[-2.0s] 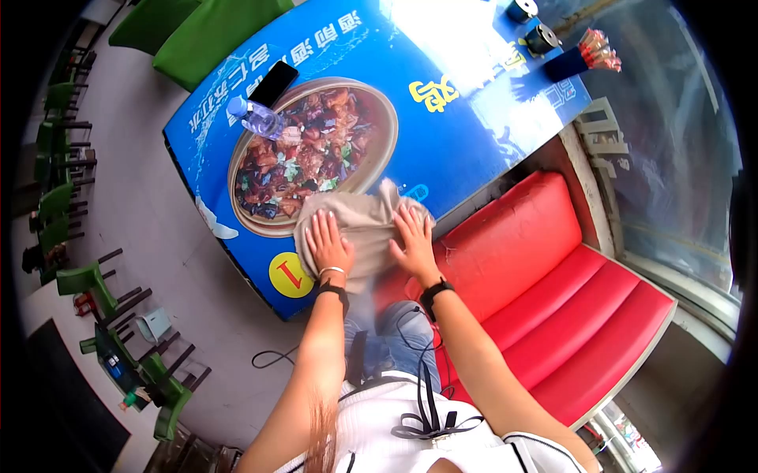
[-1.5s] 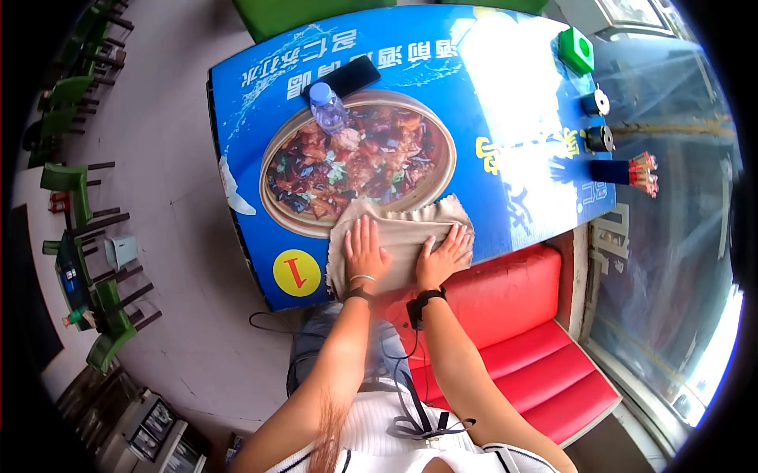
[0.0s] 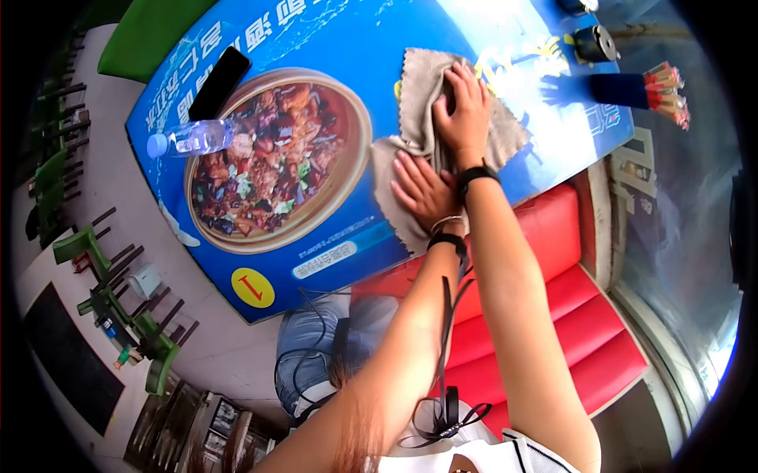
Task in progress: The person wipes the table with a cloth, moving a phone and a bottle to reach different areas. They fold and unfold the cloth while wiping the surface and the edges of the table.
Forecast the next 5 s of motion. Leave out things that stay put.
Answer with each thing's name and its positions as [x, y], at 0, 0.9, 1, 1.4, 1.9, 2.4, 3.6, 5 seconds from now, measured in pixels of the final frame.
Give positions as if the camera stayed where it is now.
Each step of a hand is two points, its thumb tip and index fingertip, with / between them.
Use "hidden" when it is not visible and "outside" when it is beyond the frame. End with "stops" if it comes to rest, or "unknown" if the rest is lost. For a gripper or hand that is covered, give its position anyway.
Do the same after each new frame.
beige cleaning cloth: [436, 144] [276, 273] [272, 274] [250, 238] [238, 221] [254, 266] [202, 211] [254, 250]
left hand: [437, 166]/[413, 151] [267, 280]/[245, 263] [262, 277]/[238, 261] [235, 240]/[210, 223] [233, 224]/[204, 210] [241, 295]/[218, 285] [169, 199]/[153, 196] [255, 252]/[232, 246]
right hand: [443, 94]/[448, 69] [293, 295]/[281, 271] [289, 282]/[273, 261] [265, 221]/[254, 194] [243, 191]/[231, 164] [409, 227]/[417, 204] [336, 241]/[345, 210] [343, 238]/[342, 206]

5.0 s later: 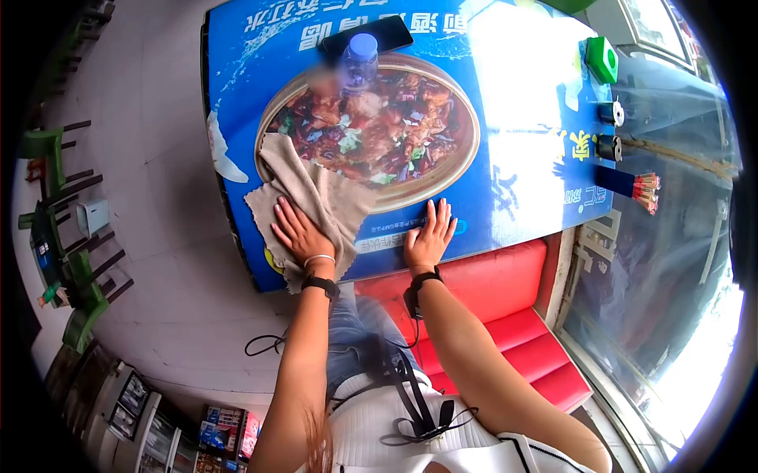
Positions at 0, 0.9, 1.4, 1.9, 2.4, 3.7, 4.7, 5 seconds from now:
beige cleaning cloth: [314, 210] [328, 207] [385, 202] [391, 198] stops
left hand: [313, 213]/[288, 198] [335, 206]/[308, 190] [395, 205]/[374, 178] [400, 204]/[383, 181] [401, 204]/[388, 186] stops
right hand: [417, 225]/[433, 197] [473, 205]/[492, 187] stops

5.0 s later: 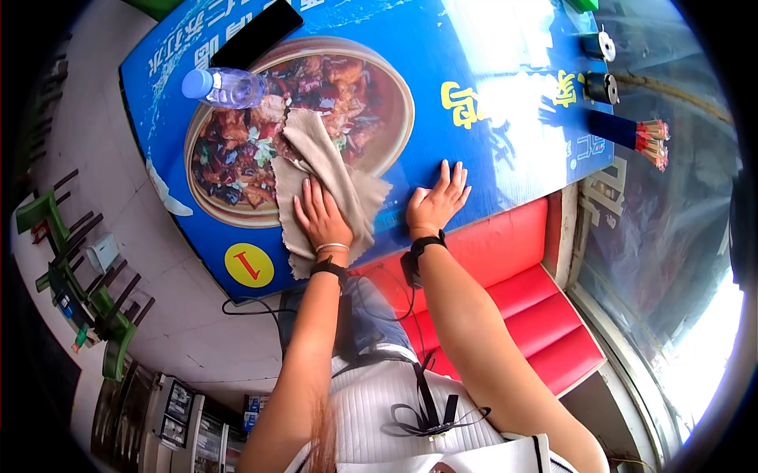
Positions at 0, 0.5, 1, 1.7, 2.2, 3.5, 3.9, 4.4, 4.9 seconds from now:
beige cleaning cloth: [327, 192] [326, 191] [319, 186] [386, 223] [407, 220] [474, 188] [359, 229] [443, 189] [364, 163]
left hand: [339, 198]/[323, 183] [334, 200]/[323, 181] [337, 197]/[323, 176] [380, 239]/[375, 212] [403, 219]/[417, 190] [463, 186]/[482, 161] [333, 231]/[341, 207] [291, 188]/[277, 160] [303, 181]/[274, 156]

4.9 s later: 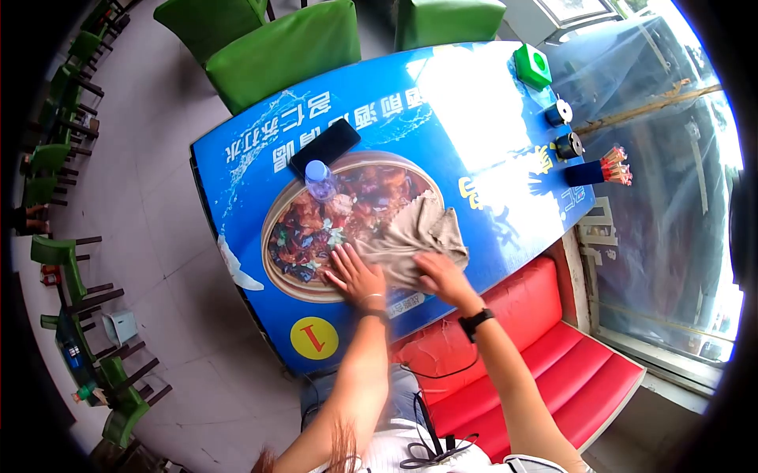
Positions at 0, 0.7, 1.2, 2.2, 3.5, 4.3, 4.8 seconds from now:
beige cleaning cloth: [415, 242] [428, 196] [474, 165] [451, 184] [395, 235] [480, 267] [498, 244]
left hand: [367, 262]/[344, 241] [367, 262]/[346, 241] [368, 262]/[347, 239] [368, 263]/[344, 240] [362, 251]/[344, 241] [465, 275]/[472, 261] [481, 255]/[486, 232]
right hand: [424, 276]/[417, 256] [418, 241]/[419, 230] [457, 167]/[466, 148] [447, 200]/[447, 187] [375, 266]/[373, 243] [485, 266]/[500, 261] [502, 245]/[518, 235]

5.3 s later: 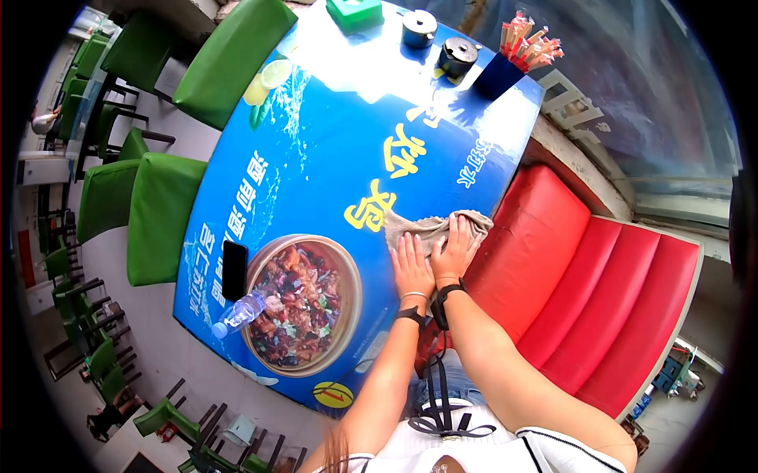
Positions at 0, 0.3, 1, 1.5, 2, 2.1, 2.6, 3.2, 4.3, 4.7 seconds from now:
beige cleaning cloth: [436, 235] [436, 235] [432, 254] [346, 367] [337, 364] [337, 365] [336, 372] [335, 378] [323, 386] [330, 379]
right hand: [443, 234]/[453, 213] [444, 233]/[453, 213] [426, 246]/[437, 228] [327, 392]/[320, 385] outside outside outside outside [326, 384]/[326, 389] [352, 374]/[349, 379]

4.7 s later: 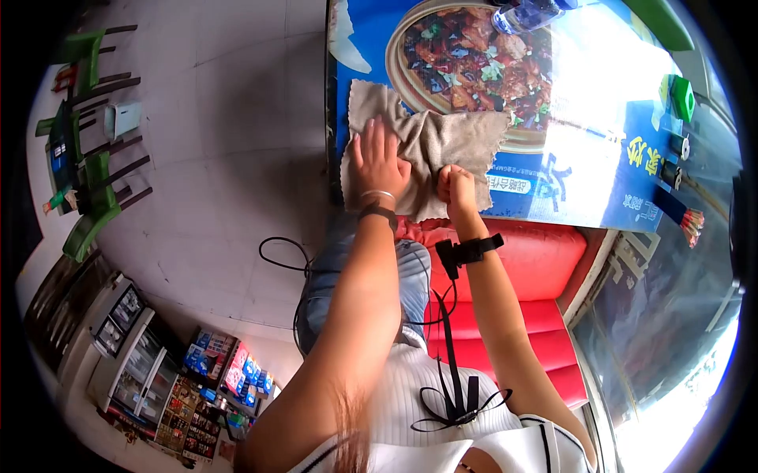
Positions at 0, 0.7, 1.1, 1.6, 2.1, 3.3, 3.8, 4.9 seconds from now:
beige cleaning cloth: [424, 150] [409, 143] [377, 132] [380, 136] [380, 144] [396, 156] [384, 157] [386, 101]
left hand: [395, 154]/[392, 133] [402, 141]/[402, 103] [357, 125]/[353, 89] [356, 127]/[354, 92] [355, 120]/[358, 88] [373, 109]/[373, 77] [375, 116]/[390, 94] [375, 72]/[400, 53]
right hand: [446, 176]/[444, 177] [407, 185]/[403, 186] [370, 165]/[363, 169] [366, 162]/[357, 168] [361, 158]/[351, 162] [370, 135]/[365, 140] [363, 143]/[356, 148] [367, 93]/[359, 97]

